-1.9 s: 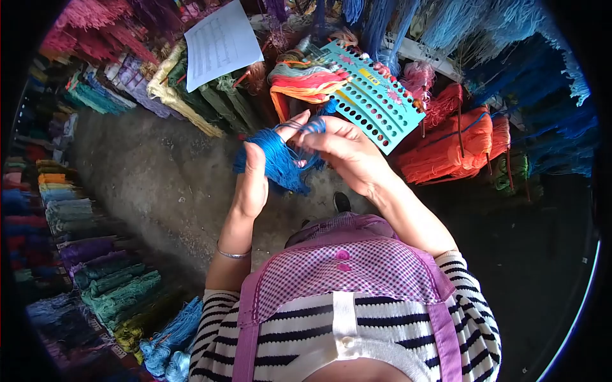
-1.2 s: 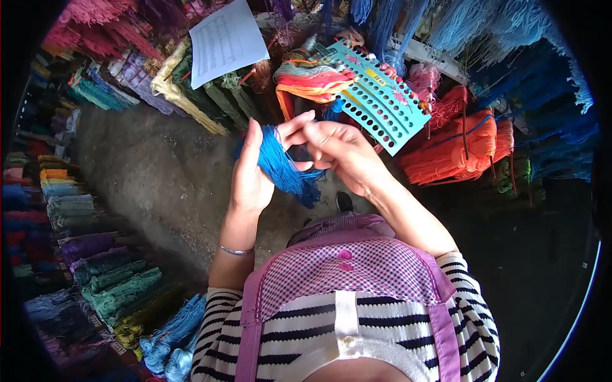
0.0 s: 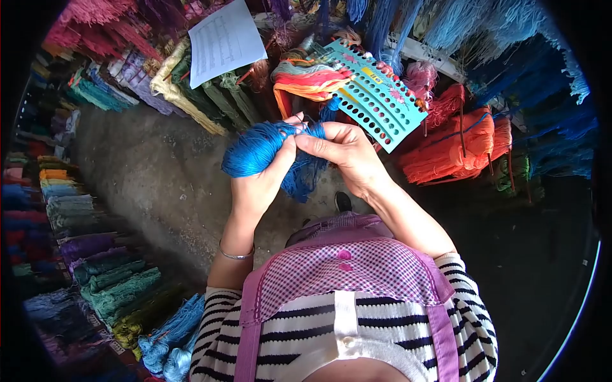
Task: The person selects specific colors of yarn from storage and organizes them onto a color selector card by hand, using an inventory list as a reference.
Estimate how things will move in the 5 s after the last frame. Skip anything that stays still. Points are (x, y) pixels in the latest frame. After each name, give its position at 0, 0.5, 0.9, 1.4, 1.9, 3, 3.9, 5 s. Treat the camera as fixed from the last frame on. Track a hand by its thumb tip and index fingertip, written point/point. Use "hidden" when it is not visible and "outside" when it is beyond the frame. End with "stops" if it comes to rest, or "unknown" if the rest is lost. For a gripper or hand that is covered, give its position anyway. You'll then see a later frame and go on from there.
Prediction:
blue yarn skein: (268, 150) (267, 150) (267, 157) (276, 158) (273, 158) (280, 159) (274, 161) (271, 153)
left hand: (289, 139)/(296, 128) (293, 140)/(296, 127) (261, 126)/(284, 122) (270, 129)/(287, 126) (238, 117)/(291, 114) (258, 128)/(289, 124) (260, 142)/(290, 129) (279, 138)/(288, 129)
right hand: (306, 138)/(300, 141) (306, 140)/(301, 138) (323, 120)/(301, 126) (295, 141)/(287, 138) (304, 130)/(294, 138) (296, 149)/(291, 142) (295, 157)/(289, 153) (316, 128)/(307, 131)

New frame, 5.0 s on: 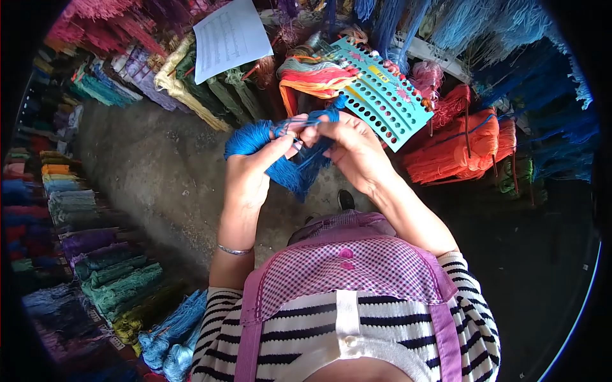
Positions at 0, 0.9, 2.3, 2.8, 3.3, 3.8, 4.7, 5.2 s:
blue yarn skein: (277, 150) (277, 147) (269, 148) (263, 144) (262, 144) (265, 145) (264, 148) (270, 151)
left hand: (286, 135)/(294, 125) (285, 133)/(288, 134) (268, 126)/(283, 116) (270, 131)/(280, 122) (268, 131)/(277, 122) (273, 134)/(283, 123) (260, 129)/(269, 120) (270, 130)/(280, 119)
right hand: (323, 125)/(314, 128) (311, 134)/(304, 130) (284, 137)/(280, 137) (293, 134)/(285, 134) (292, 138)/(285, 131) (296, 136)/(288, 132) (290, 131)/(282, 125) (289, 132)/(281, 128)

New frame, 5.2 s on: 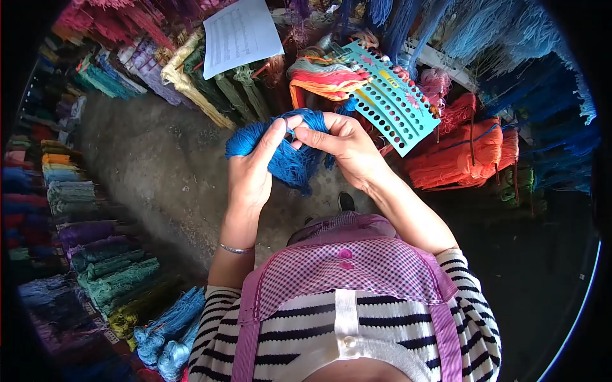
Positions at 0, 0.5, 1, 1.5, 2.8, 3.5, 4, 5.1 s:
blue yarn skein: (282, 150) (277, 142) (273, 139) (271, 144) (276, 168) (180, 175) (333, 191) (340, 94)
left hand: (283, 129)/(293, 119) (289, 130)/(292, 117) (277, 129)/(290, 112) (282, 130)/(292, 116) (144, 160)/(145, 172) (198, 157)/(236, 133) (312, 138)/(339, 118) (361, 90)/(363, 87)
right hand: (302, 133)/(293, 128) (304, 130)/(296, 131) (310, 114)/(299, 118) (301, 136)/(292, 129) (455, 121)/(461, 142) (383, 197)/(395, 180) (519, 147)/(504, 168) (375, 92)/(374, 83)

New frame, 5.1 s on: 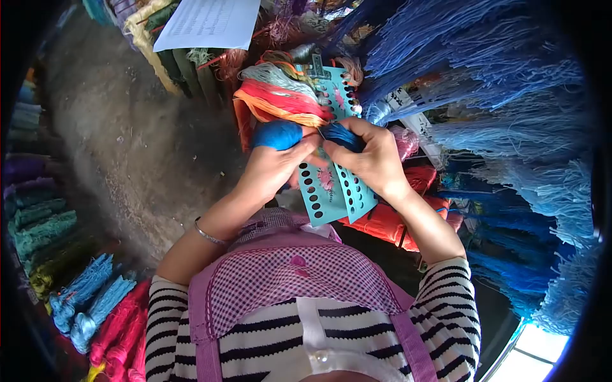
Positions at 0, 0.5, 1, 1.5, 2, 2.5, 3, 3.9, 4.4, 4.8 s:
blue yarn skein: (287, 135) (287, 135) (289, 131) (260, 138) (279, 139) (294, 137) (293, 135) (295, 141) (316, 148) (215, 157)
left hand: (313, 141)/(318, 135) (319, 143)/(318, 139) (318, 140)/(320, 143) (252, 138)/(256, 138) (269, 133)/(278, 136) (287, 126)/(300, 130) (300, 130)/(305, 129) (289, 146)/(304, 126) (295, 153)/(298, 148) (131, 125)/(136, 121)
right hand: (329, 149)/(333, 135) (330, 149)/(335, 137) (327, 147)/(330, 137) (326, 150)/(328, 134) (325, 149)/(322, 135) (327, 147)/(330, 130) (322, 148)/(323, 136) (329, 153)/(335, 134) (335, 158)/(316, 132) (332, 159)/(327, 135)

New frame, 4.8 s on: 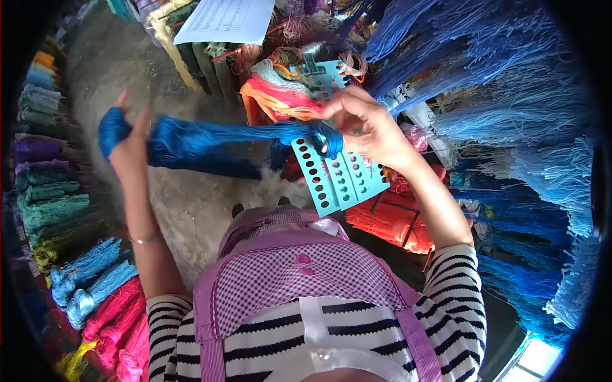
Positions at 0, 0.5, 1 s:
blue yarn skein: (215, 137) (274, 118) (298, 122)
left hand: (143, 105)/(148, 103) (297, 113)/(294, 126) (302, 120)/(304, 128)
right hand: (328, 143)/(325, 121) (313, 140)/(308, 129) (339, 131)/(338, 125)

